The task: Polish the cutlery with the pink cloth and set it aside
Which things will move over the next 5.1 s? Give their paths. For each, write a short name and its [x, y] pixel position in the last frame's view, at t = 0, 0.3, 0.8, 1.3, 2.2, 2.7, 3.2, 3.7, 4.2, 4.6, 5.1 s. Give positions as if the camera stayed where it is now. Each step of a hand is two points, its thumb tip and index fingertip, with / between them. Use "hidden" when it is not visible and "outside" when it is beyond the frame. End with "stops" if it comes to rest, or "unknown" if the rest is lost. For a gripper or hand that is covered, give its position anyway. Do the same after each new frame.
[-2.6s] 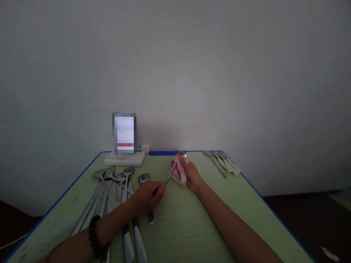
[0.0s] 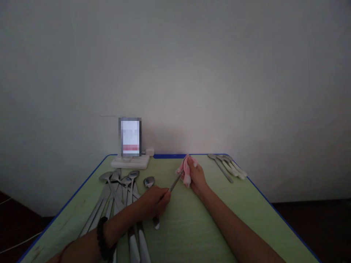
pink cloth: [186, 171] [185, 174] [187, 171] [190, 170] [187, 170] [184, 167] [183, 177] [170, 182] [169, 181] [172, 185] [189, 192]
steel spoon: [177, 180] [178, 178] [179, 178] [179, 180] [180, 175] [179, 164] [179, 176] [167, 183] [167, 180] [166, 181] [170, 188]
left hand: [172, 193]/[164, 206] [172, 190]/[166, 205] [173, 191]/[166, 206] [173, 193]/[163, 212] [173, 188]/[165, 202] [172, 182]/[163, 196] [162, 166]/[158, 184] [164, 171]/[158, 197] [162, 182]/[161, 188] [163, 182]/[157, 186] [158, 185]/[157, 184]
right hand: [189, 157]/[185, 162] [185, 158]/[182, 168] [192, 156]/[185, 162] [189, 156]/[184, 161] [191, 155]/[185, 159] [187, 150]/[179, 157] [173, 162]/[173, 171] [167, 184]/[171, 184] [165, 181]/[168, 183] [166, 186]/[170, 187] [176, 192]/[176, 194]

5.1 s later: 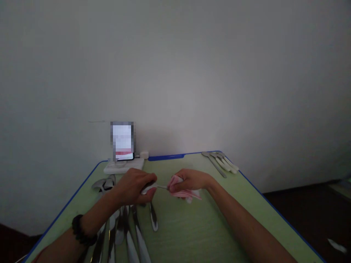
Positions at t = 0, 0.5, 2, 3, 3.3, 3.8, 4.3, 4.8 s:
pink cloth: [182, 189] [192, 180] [178, 180] [185, 184] stops
steel spoon: [165, 188] [167, 179] [165, 178] [166, 172] [169, 173] [217, 153] [217, 157] [216, 158]
left hand: [153, 186]/[152, 185] [152, 179]/[151, 175] [156, 172]/[149, 182] [159, 174]/[155, 177] [163, 176]/[161, 171] [169, 190]/[174, 176] [167, 196]/[181, 184] [167, 198]/[179, 182]
right hand: [171, 191]/[171, 194] [181, 179]/[181, 183] [169, 177]/[167, 175] [167, 175]/[168, 170] [168, 174]/[167, 173] [214, 156]/[213, 156] [216, 158]/[213, 157] [215, 160]/[214, 159]

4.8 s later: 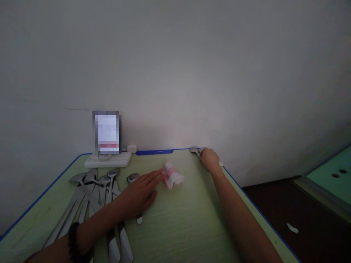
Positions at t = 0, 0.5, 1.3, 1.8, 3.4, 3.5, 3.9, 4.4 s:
pink cloth: [173, 176] [173, 176] [173, 176] [153, 186] [153, 187] [154, 187] stops
steel spoon: [88, 195] [88, 195] [88, 195] [88, 195] hidden [78, 189] [118, 206] [135, 209]
left hand: [153, 191]/[166, 175] [152, 192]/[167, 177] [143, 172]/[150, 171] [105, 171]/[104, 171] unknown
right hand: [203, 156]/[201, 155] [202, 155]/[201, 154] [173, 160]/[173, 157] [154, 171]/[156, 170] [153, 171]/[155, 170] [154, 171]/[156, 170] [154, 167]/[157, 171] [150, 175]/[154, 173]

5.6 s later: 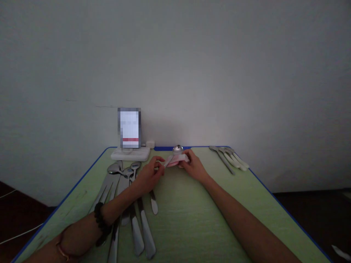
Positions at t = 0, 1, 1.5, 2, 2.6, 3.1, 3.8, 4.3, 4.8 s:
pink cloth: [178, 159] [192, 152] [187, 158] [186, 158] [186, 160] [189, 153] [187, 158] stops
steel spoon: [166, 164] [172, 164] [174, 168] [173, 167] [174, 168] [177, 169] stops
left hand: [164, 166]/[164, 162] [169, 170]/[171, 172] [171, 174]/[171, 179] [171, 172]/[172, 177] [170, 174]/[171, 178] [171, 177]/[169, 183] [169, 176]/[169, 180] [171, 179]/[166, 187] [171, 178]/[167, 186]
right hand: [181, 160]/[180, 156] [198, 147]/[189, 145] [183, 157]/[182, 153] [197, 144]/[183, 148] [182, 154]/[179, 156] [196, 144]/[188, 143] [186, 151]/[185, 154] [198, 144]/[188, 146] [195, 143]/[184, 147]

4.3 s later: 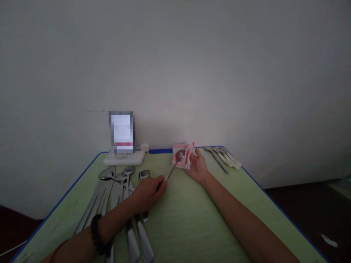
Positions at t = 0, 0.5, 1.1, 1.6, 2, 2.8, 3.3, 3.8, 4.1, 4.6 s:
left hand: [166, 182]/[162, 190] [166, 181]/[162, 190] [165, 179]/[165, 186] [165, 182]/[163, 189] [164, 179]/[167, 183] [167, 187]/[164, 191] [167, 189]/[165, 192] [167, 190]/[162, 194] [167, 189]/[162, 194] [168, 189]/[164, 191]
right hand: [192, 145]/[183, 148] [189, 145]/[178, 149] [188, 146]/[178, 147] [179, 157]/[179, 155] [184, 148]/[178, 155] [180, 153]/[179, 150] [184, 149]/[178, 154] [177, 155]/[177, 153] [178, 155]/[176, 153] [179, 152]/[177, 152]

